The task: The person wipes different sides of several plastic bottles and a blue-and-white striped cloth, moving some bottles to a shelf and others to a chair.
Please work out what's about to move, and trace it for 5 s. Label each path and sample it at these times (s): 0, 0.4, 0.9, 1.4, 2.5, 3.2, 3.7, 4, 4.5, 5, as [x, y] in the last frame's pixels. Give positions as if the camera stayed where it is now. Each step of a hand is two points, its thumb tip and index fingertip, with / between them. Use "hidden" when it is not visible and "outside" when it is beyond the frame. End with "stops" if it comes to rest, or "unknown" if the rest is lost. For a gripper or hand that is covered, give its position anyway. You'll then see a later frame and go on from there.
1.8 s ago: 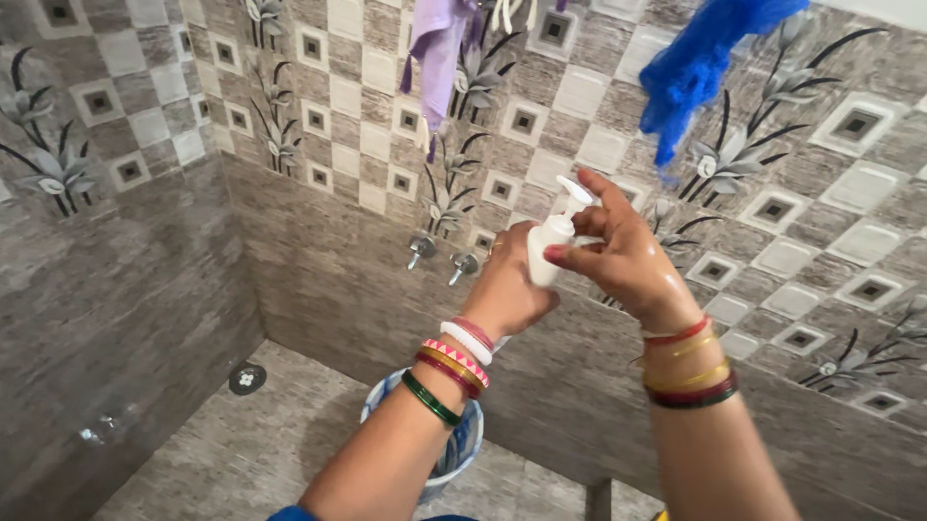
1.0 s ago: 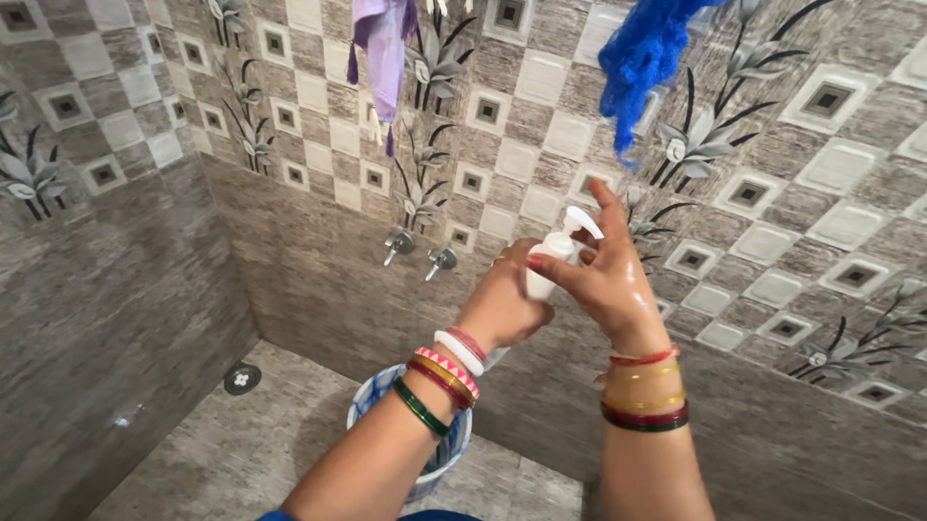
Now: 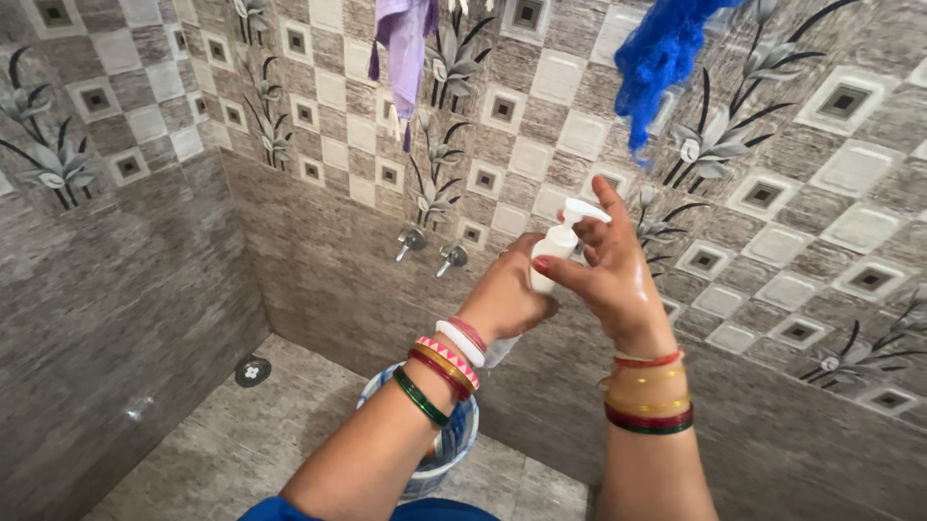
white shampoo bottle: [530, 294] [530, 294] [528, 296] [530, 294] [523, 289] [506, 222] [495, 163] [485, 112] [487, 100] [485, 90]
white pump dispenser cap: [574, 221] [576, 223] [572, 227] [576, 227] [610, 164] [627, 157] [610, 161] [604, 146] [613, 136] [618, 140]
left hand: [552, 301]/[556, 245] [553, 303]/[554, 254] [551, 303]/[550, 248] [549, 305]/[549, 252] [540, 297]/[542, 242] [501, 259]/[535, 207] [494, 206]/[537, 159] [503, 158]/[541, 111] [502, 149]/[547, 100] [498, 150]/[547, 102]
right hand: [548, 266]/[593, 186] [546, 254]/[591, 188] [551, 267]/[593, 181] [545, 260]/[599, 184] [595, 184]/[611, 144] [600, 192]/[621, 132] [581, 198]/[592, 139] [584, 168]/[602, 128] [594, 152]/[611, 116] [601, 155]/[619, 122]

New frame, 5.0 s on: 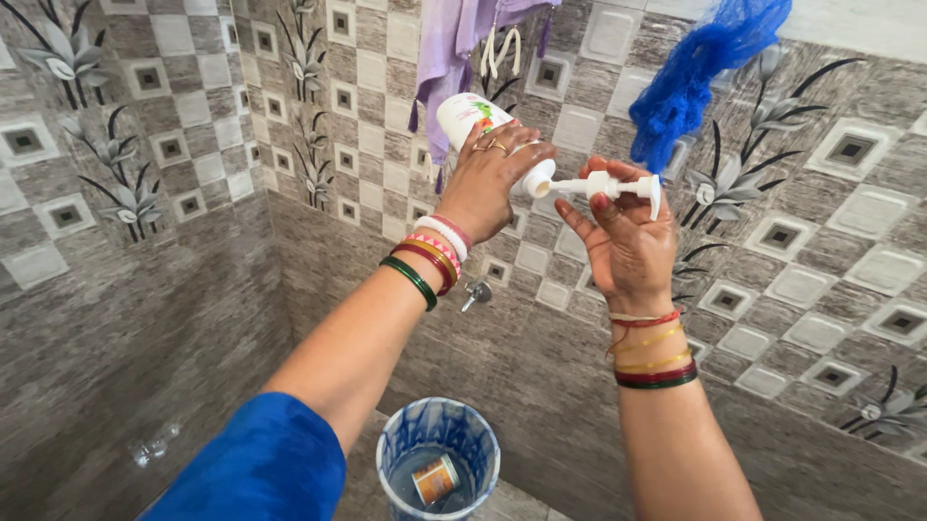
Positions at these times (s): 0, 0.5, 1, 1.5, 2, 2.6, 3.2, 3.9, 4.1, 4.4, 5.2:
white shampoo bottle: [492, 142] [494, 138] [497, 131] [498, 127] [498, 122] [498, 120] [499, 119] [500, 131] [506, 159] [511, 167] [548, 271]
white pump dispenser cap: [613, 185] [611, 185] [612, 185] [610, 185] [609, 184] [609, 185] [610, 186] [609, 183] [614, 164] [598, 164] [591, 124]
left hand: [505, 195]/[549, 152] [503, 189]/[551, 150] [504, 181]/[554, 148] [504, 177]/[554, 145] [503, 178]/[556, 145] [504, 177]/[557, 143] [507, 175]/[556, 143] [503, 182]/[552, 144] [507, 189]/[549, 151] [518, 186]/[547, 152] [560, 241]/[574, 216]
right hand: [597, 198]/[612, 169] [595, 197]/[609, 167] [595, 197]/[610, 167] [594, 198]/[609, 170] [594, 200]/[609, 171] [593, 200]/[610, 173] [593, 200]/[610, 171] [594, 199]/[610, 171] [591, 178]/[607, 143] [565, 184]/[571, 146] [564, 157]/[571, 132]

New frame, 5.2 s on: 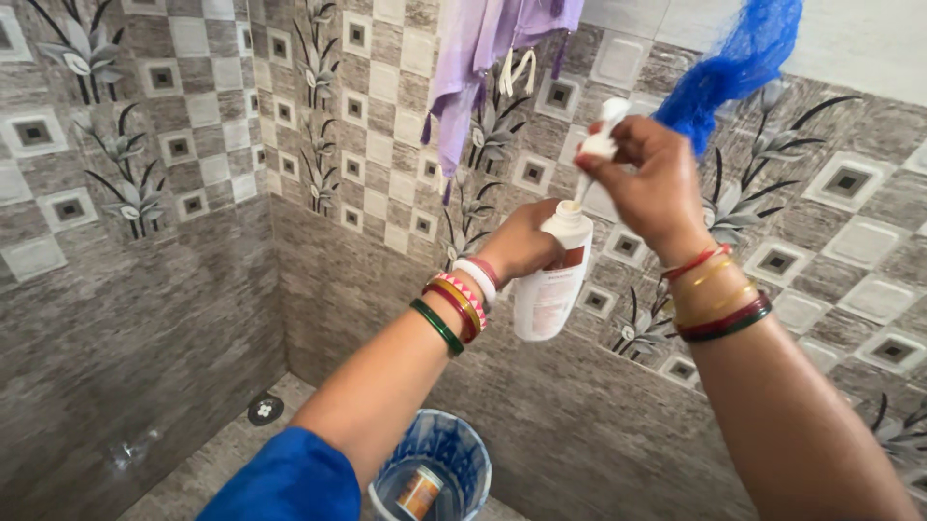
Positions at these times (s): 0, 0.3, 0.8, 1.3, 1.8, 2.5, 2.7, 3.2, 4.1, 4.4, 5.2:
white shampoo bottle: [552, 278] [554, 273] [526, 285] [507, 280] [507, 280] [533, 291] [540, 305] [568, 316] [552, 330] [543, 325] [525, 317]
white pump dispenser cap: [603, 136] [576, 160] [565, 184] [544, 183] [547, 194] [594, 184] [580, 192] [612, 191] [602, 218] [597, 226] [549, 234]
left hand: [566, 249]/[580, 225] [570, 233]/[572, 196] [555, 256]/[544, 233] [540, 247]/[528, 223] [537, 256]/[527, 235] [526, 231]/[568, 255] [544, 246]/[568, 263] [575, 256]/[592, 271] [585, 285]/[588, 287] [587, 300]/[549, 277] [548, 283]/[523, 268]
right hand: [575, 167]/[583, 143] [560, 182]/[566, 171] [538, 219]/[544, 181] [543, 207]/[546, 165] [557, 210]/[554, 171] [605, 203]/[580, 173] [586, 210]/[568, 185] [610, 211]/[567, 216] [558, 231]/[591, 243] [554, 240]/[583, 249] [568, 256]/[559, 257]

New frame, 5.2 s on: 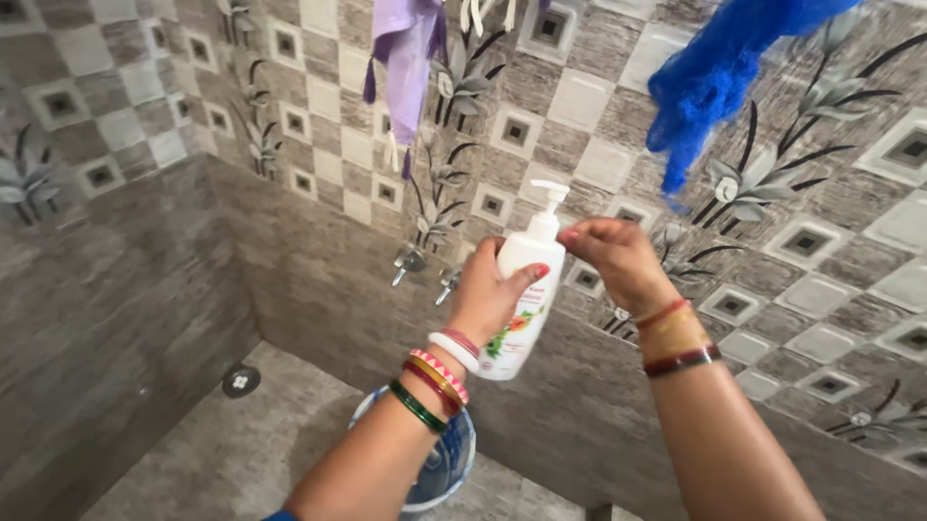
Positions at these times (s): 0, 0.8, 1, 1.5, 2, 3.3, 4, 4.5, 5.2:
white shampoo bottle: [519, 304] [555, 352] [550, 414] outside outside [527, 423] [612, 399] [487, 272] [406, 203]
white pump dispenser cap: [547, 210] [599, 264] [620, 333] outside outside [610, 280] [716, 228] [475, 140] [395, 74]
blue-and-white striped cloth: hidden hidden outside outside outside [539, 448] [652, 432] [509, 330] [425, 266]
left hand: [545, 267]/[517, 248] [583, 337]/[569, 293] [586, 414]/[599, 366] outside outside [559, 360]/[595, 342] [655, 321]/[673, 297] [466, 207]/[493, 200] [399, 168]/[413, 140]
right hand: [569, 234]/[558, 235] [669, 360]/[716, 306] [616, 443]/[662, 351] outside outside [672, 323]/[625, 326] [743, 265]/[704, 258] [473, 327]/[512, 257] [429, 179]/[461, 123]

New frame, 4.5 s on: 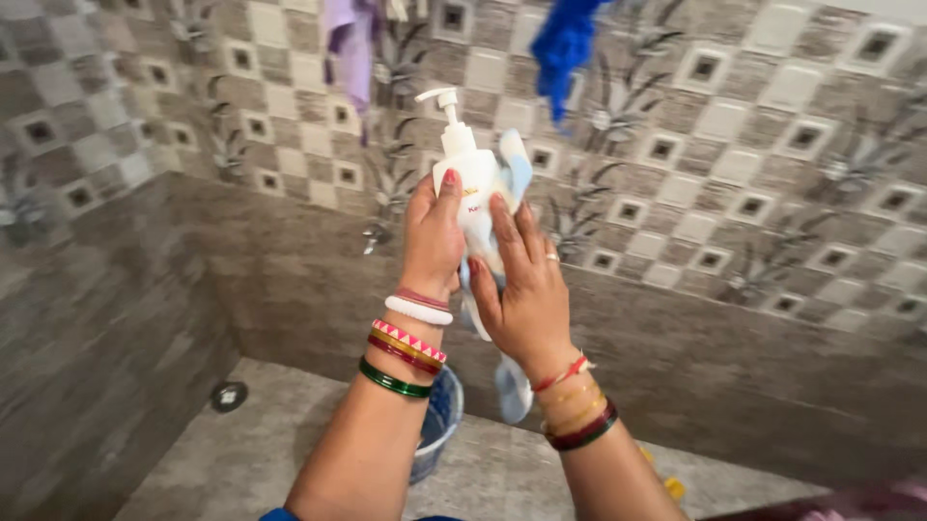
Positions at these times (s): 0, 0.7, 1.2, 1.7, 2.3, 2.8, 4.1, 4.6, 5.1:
white shampoo bottle: [475, 224] [407, 175] [416, 174] [421, 177] [447, 223] [437, 222] [460, 133] [447, 82] [433, 103]
white pump dispenser cap: [449, 119] [385, 72] [364, 34] [414, 60] [493, 75] [488, 75] outside outside outside
blue-and-white striped cloth: [504, 260] [428, 224] [445, 287] [464, 260] [493, 201] [468, 193] [476, 248] [450, 252] [442, 306]
left hand: [451, 173]/[470, 167] [399, 146]/[404, 125] [370, 109]/[393, 104] [447, 150]/[379, 114] [463, 209]/[466, 151] [445, 201]/[457, 152] [492, 103]/[425, 55] [462, 53]/[425, 56] [473, 152]/[397, 68]
right hand: [479, 258]/[501, 197] [427, 149]/[443, 104] [440, 222]/[450, 167] [466, 192]/[469, 184] [483, 84]/[461, 91] [474, 71]/[460, 87] [506, 99]/[495, 67] [434, 197]/[439, 133] [419, 223]/[421, 181]

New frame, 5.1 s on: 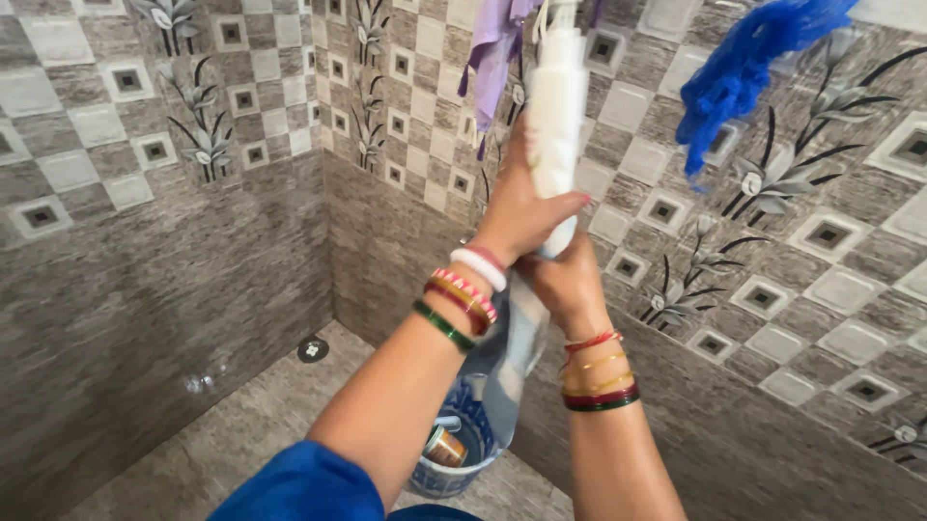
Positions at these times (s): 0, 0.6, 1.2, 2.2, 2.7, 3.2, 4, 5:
white shampoo bottle: [556, 145] [516, 214] [485, 241] [459, 143] [481, 116] [473, 131] [478, 129] [453, 186]
white pump dispenser cap: [562, 17] [563, 90] [547, 102] [450, 8] [503, 1] [472, 9] outside [527, 49]
blue-and-white striped cloth: [513, 340] [523, 241] [532, 234] [479, 245] [479, 246] [472, 251] [469, 315] [489, 212]
left hand: [583, 198]/[530, 107] [520, 246]/[519, 161] [497, 252]/[520, 191] [477, 145]/[473, 114] [444, 112]/[495, 112] [461, 127]/[488, 117] [527, 170]/[415, 90] [482, 235]/[456, 117]
right hand: [512, 253]/[525, 214] [510, 132]/[580, 110] [537, 103]/[524, 136] [479, 223]/[498, 170] [477, 133]/[527, 64] [509, 110]/[497, 113] [481, 219]/[502, 180] [501, 77]/[489, 92]

